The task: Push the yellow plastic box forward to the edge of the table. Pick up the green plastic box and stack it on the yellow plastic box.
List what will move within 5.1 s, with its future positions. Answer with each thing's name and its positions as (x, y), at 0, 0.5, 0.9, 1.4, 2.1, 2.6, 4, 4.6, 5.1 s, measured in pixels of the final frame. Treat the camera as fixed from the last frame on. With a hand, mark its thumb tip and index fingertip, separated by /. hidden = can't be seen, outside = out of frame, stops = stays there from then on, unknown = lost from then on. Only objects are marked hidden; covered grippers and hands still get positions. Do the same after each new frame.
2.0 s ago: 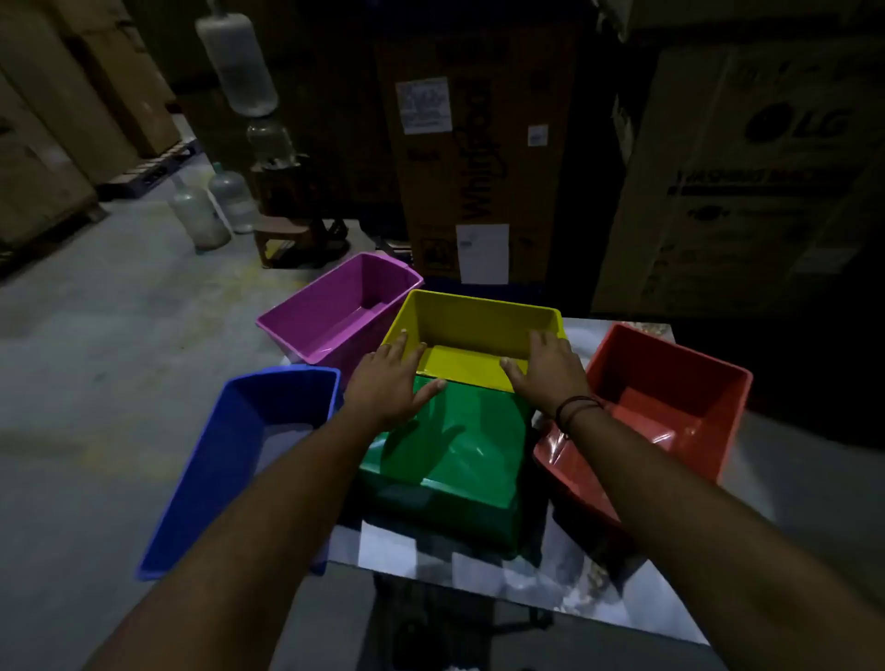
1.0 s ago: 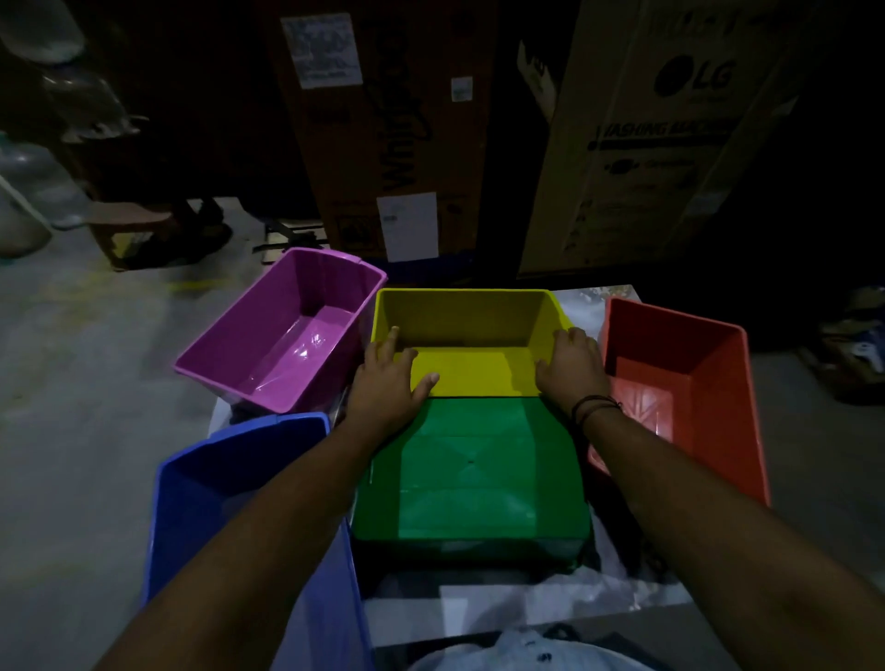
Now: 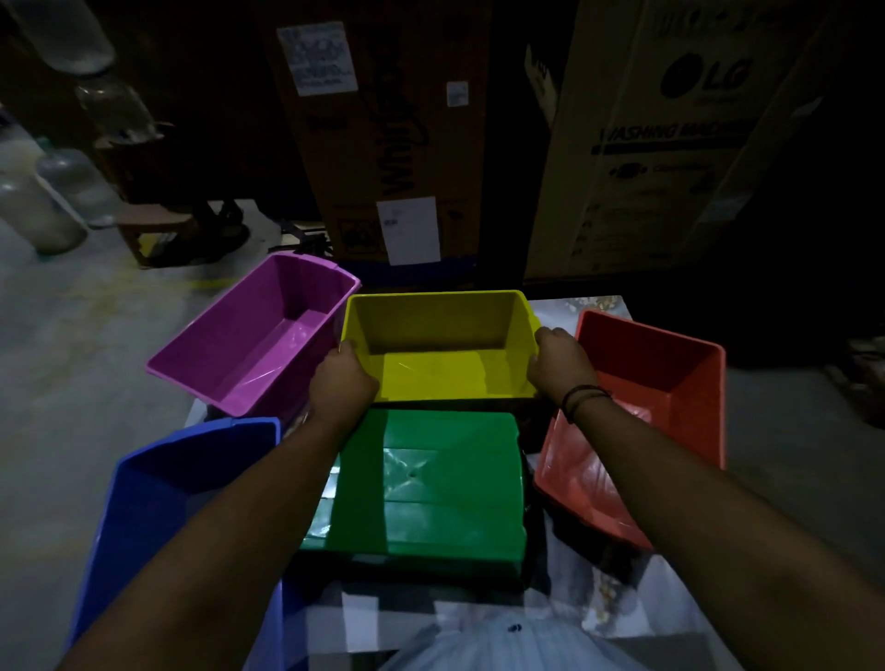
yellow plastic box: (440, 347) (454, 346) (489, 339) (533, 323) (562, 309) (565, 310) (561, 340) stops
green plastic box: (415, 484) (415, 484) (415, 484) (415, 484) (415, 484) (415, 484) (430, 482) (426, 467) (417, 460)
left hand: (360, 382)/(352, 351) (388, 380)/(374, 358) (406, 366)/(404, 354) (453, 344)/(451, 328) (482, 331)/(477, 302) (482, 336)/(480, 307) (373, 399)/(352, 407) (379, 377)/(349, 388) (327, 340)/(315, 366)
right hand: (540, 358)/(543, 349) (540, 353)/(553, 338) (580, 355)/(584, 335) (629, 335)/(628, 311) (651, 322)/(651, 301) (654, 324)/(653, 290) (486, 402)/(504, 412) (502, 387)/(510, 414) (520, 375)/(543, 390)

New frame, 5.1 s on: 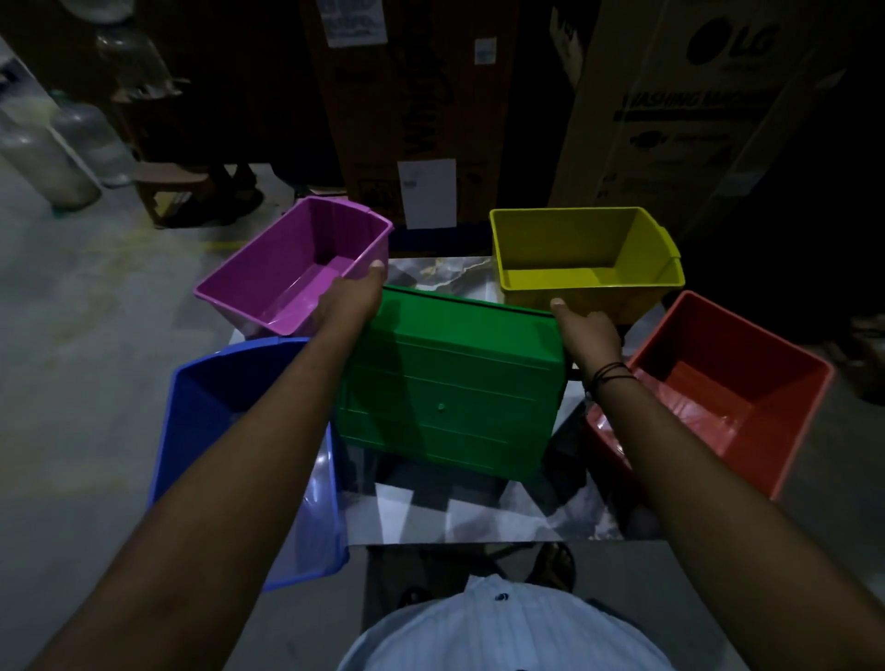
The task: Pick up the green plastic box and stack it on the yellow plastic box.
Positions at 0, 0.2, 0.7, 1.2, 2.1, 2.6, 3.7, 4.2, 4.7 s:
green plastic box: (449, 380) (453, 375) (449, 353) (453, 359) (526, 243) (589, 204) (581, 246) stops
left hand: (377, 256)/(360, 288) (377, 253)/(366, 284) (341, 274)/(349, 289) (351, 312)/(358, 329) (395, 226)/(406, 205) (473, 184)/(477, 169) (505, 259)/(502, 252) (494, 273)/(494, 242) (500, 268)/(498, 250)
right hand: (553, 296)/(569, 318) (556, 294)/(558, 326) (559, 334)/(565, 345) (560, 332)/(574, 348) (657, 246)/(663, 221) (718, 219)/(725, 182) (670, 266)/(665, 254) (668, 268)/(667, 247) (666, 271)/(674, 240)

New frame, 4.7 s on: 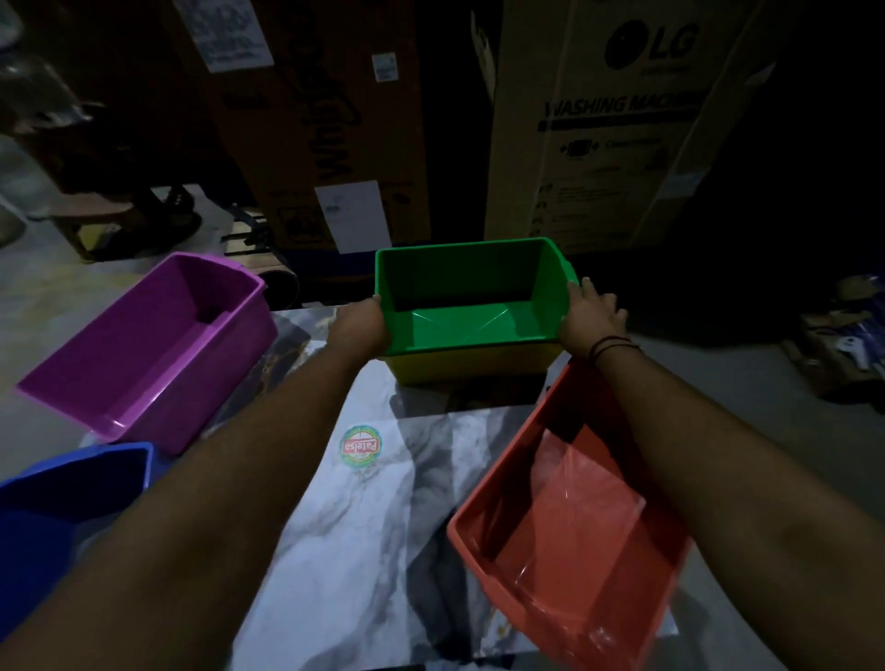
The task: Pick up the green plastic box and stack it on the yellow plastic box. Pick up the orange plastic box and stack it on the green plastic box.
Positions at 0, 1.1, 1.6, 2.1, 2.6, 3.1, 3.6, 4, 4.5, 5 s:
green plastic box: (473, 296) (463, 330) stops
orange plastic box: (575, 519) (387, 501) (310, 510) (264, 516) (278, 531) (287, 614) (296, 577) (290, 545) (232, 507) (298, 382)
left hand: (374, 334)/(377, 309) (298, 419)/(288, 413) (245, 463)/(206, 424) (355, 558)/(345, 504) (362, 617)/(378, 589) outside (211, 610)/(227, 590) (178, 529)/(184, 507) (190, 473)/(211, 450) (179, 349)/(192, 308)
right hand: (561, 326)/(571, 287) (493, 446)/(507, 403) (440, 467)/(446, 430) (425, 485)/(426, 481) (419, 517)/(436, 502) (386, 509)/(398, 446) (431, 470)/(443, 449) (416, 450)/(435, 452) (313, 418)/(345, 415) (505, 340)/(522, 307)

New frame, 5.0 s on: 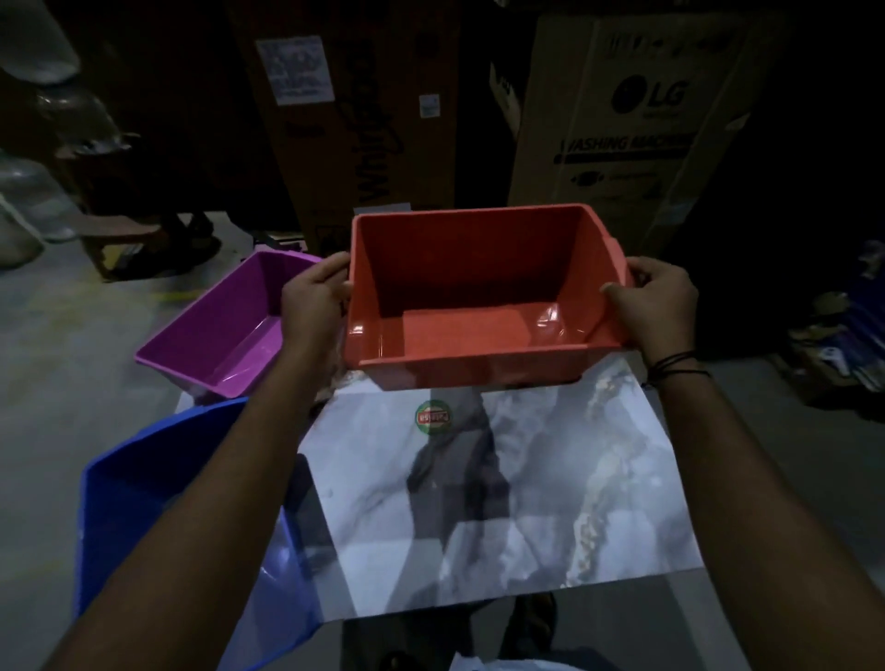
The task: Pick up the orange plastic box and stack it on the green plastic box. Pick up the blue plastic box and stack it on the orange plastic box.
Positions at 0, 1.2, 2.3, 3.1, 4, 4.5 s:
orange plastic box: (484, 296) (533, 273) (529, 284) (552, 281) stops
left hand: (348, 294)/(356, 263) (456, 274)/(469, 256) (469, 283)/(458, 275) (498, 323)/(489, 319) (455, 337)/(459, 330) (350, 386)/(358, 374)
right hand: (608, 285)/(615, 263) (626, 262)/(629, 251) (608, 294)/(624, 275) (629, 321)/(632, 322) (565, 335)/(577, 311) (428, 391)/(438, 370)

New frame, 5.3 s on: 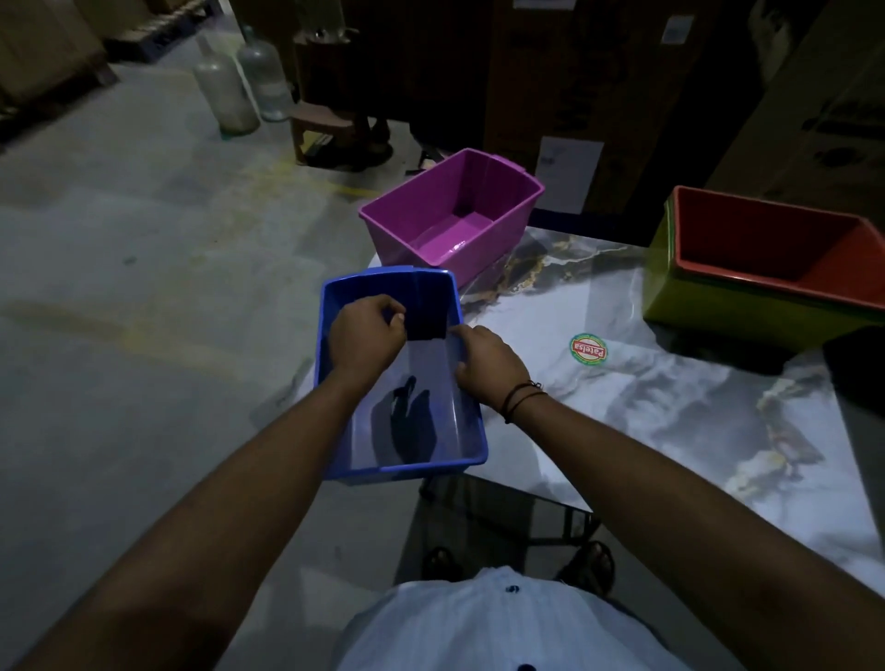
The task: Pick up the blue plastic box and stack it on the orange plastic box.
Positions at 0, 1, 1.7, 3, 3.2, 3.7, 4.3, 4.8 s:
blue plastic box: (400, 374) (549, 370) (539, 328) (539, 326) (578, 315) (708, 227) (833, 200) (778, 239)
left hand: (395, 315)/(400, 312) (458, 304)/(451, 311) (549, 415)/(577, 409) (443, 346)/(446, 308) (472, 326)/(474, 296) (585, 183)/(589, 164) (777, 200)/(755, 143) (749, 247)/(721, 206)
right hand: (464, 363)/(455, 328) (651, 332)/(657, 333) (609, 346)/(626, 359) (626, 269)/(645, 276) (696, 252)/(721, 244) outside outside (862, 268)/outside

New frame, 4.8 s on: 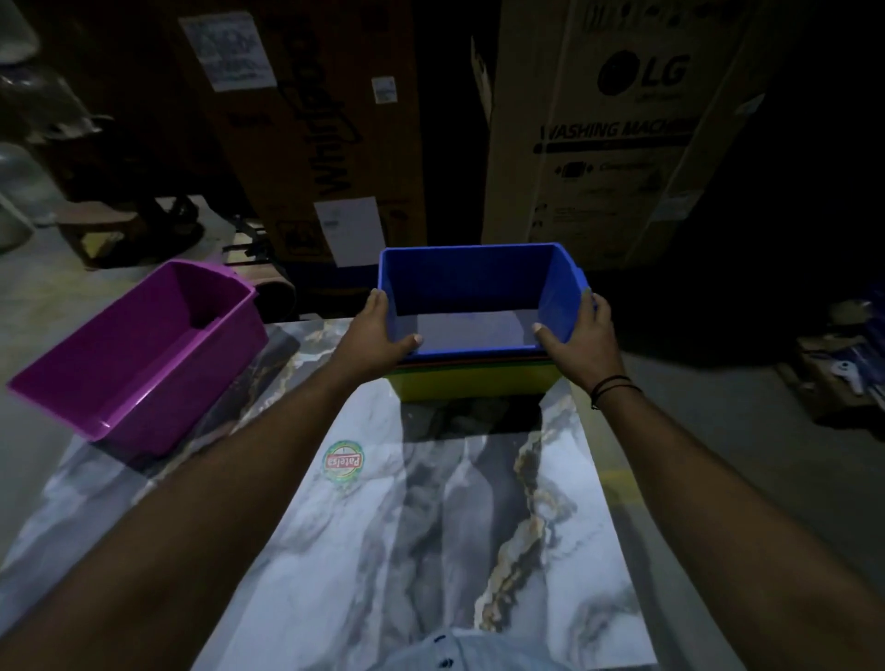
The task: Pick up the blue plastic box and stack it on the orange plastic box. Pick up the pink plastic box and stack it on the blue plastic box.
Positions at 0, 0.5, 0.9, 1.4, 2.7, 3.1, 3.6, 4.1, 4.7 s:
blue plastic box: (480, 300) (480, 303) (482, 306) (466, 324) stops
pink plastic box: (144, 356) (144, 356) (144, 356) (144, 356) (224, 373) (236, 411) (233, 408) (243, 392) (353, 274)
left hand: (425, 336)/(397, 293) (442, 359)/(385, 293) (441, 360)/(381, 298) (353, 353)/(340, 324) (154, 458)/(175, 428) (109, 453)/(130, 449) (77, 472)/(80, 434) (106, 442)/(115, 418) (159, 307)/(171, 266)
right hand: (536, 325)/(584, 293) (525, 337)/(579, 298) (527, 338)/(582, 300) (498, 359)/(541, 338) (251, 398)/(289, 371) (294, 421)/(307, 407) (247, 414)/(267, 395) (206, 397)/(227, 377) (437, 304)/(448, 282)

